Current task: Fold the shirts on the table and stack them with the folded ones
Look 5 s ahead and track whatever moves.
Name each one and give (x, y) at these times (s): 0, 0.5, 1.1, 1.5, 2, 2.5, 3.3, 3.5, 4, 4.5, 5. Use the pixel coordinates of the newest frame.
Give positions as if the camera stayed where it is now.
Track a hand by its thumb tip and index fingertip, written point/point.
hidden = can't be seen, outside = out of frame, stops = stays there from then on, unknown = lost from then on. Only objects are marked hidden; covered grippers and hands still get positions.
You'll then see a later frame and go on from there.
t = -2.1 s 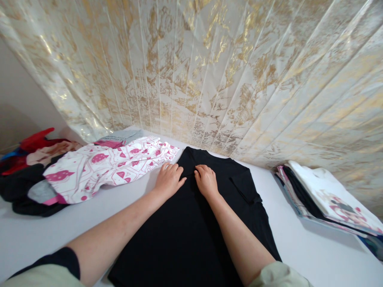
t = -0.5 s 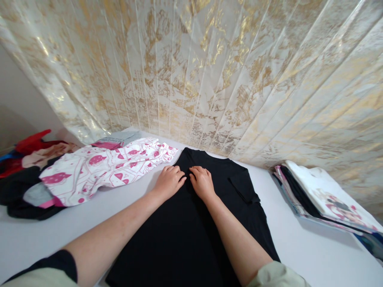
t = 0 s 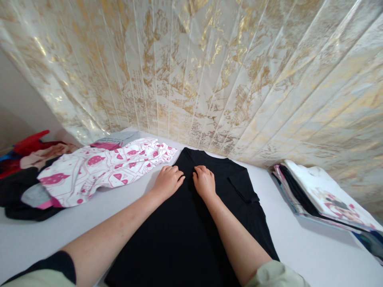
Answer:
left hand: (183, 177)/(182, 176) (183, 176)/(183, 177) (183, 176)/(183, 176) (183, 177)/(183, 176) (183, 177)/(182, 176) (182, 177)/(181, 177) (191, 160)/(190, 153) (192, 160)/(190, 153) (193, 159)/(190, 152) (193, 158)/(189, 150) (193, 157)/(193, 150)
right hand: (195, 173)/(193, 168) (196, 172)/(194, 168) (196, 173)/(195, 168) (196, 173)/(196, 168) (188, 176)/(186, 167) (187, 175)/(189, 165) (188, 175)/(192, 164) (193, 171)/(196, 163) (235, 177)/(242, 172) stops

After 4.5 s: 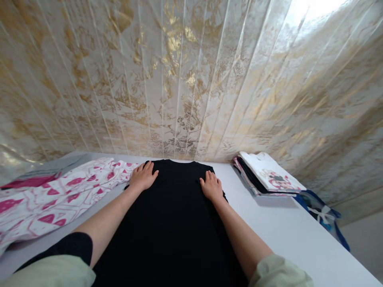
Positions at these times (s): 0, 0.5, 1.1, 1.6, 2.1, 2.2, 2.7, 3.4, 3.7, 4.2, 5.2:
left hand: (157, 171)/(153, 164) (156, 170)/(157, 163) (162, 173)/(157, 172) (163, 173)/(157, 169) (164, 173)/(157, 166) stops

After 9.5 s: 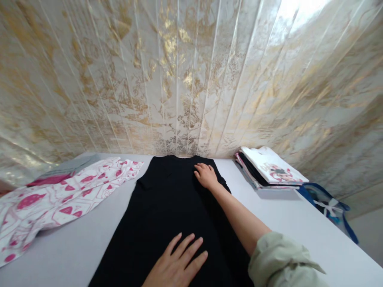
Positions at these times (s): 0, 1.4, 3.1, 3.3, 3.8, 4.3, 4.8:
left hand: (195, 280)/(210, 253) outside/(212, 266) (132, 247)/(131, 234) (147, 257)/(150, 223) (155, 241)/(157, 214) (197, 173)/(198, 173) (201, 170)/(201, 171)
right hand: (195, 171)/(194, 166) (195, 235)/(186, 220) (265, 265)/(261, 254) (265, 264)/(263, 265) (264, 238)/(257, 235) (228, 186)/(224, 182) (226, 184)/(223, 182)

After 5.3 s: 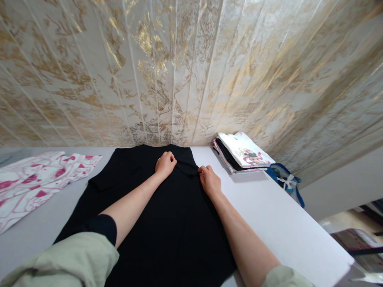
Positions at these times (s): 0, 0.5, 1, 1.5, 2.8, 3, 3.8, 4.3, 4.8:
left hand: (174, 160)/(173, 162) (177, 158)/(175, 160) (192, 154)/(189, 153) (189, 152)/(188, 151) (191, 177)/(187, 165) (185, 174)/(183, 169) (188, 169)/(182, 156) (194, 179)/(196, 175) (198, 189)/(199, 176)

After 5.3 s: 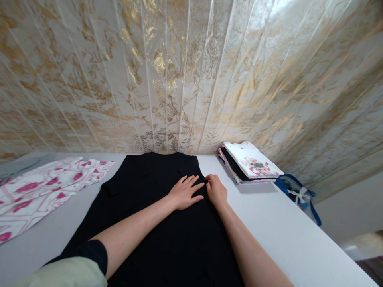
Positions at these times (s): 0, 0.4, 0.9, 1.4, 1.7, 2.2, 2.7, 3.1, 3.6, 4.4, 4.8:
right hand: (210, 182)/(206, 180) (210, 182)/(206, 180) (210, 182)/(206, 180) (210, 183)/(205, 181) (210, 182)/(206, 180) (208, 184)/(206, 178) (175, 222)/(175, 202) (208, 253)/(203, 227) (213, 256)/(206, 235) (133, 226)/(132, 209) outside/(124, 270)

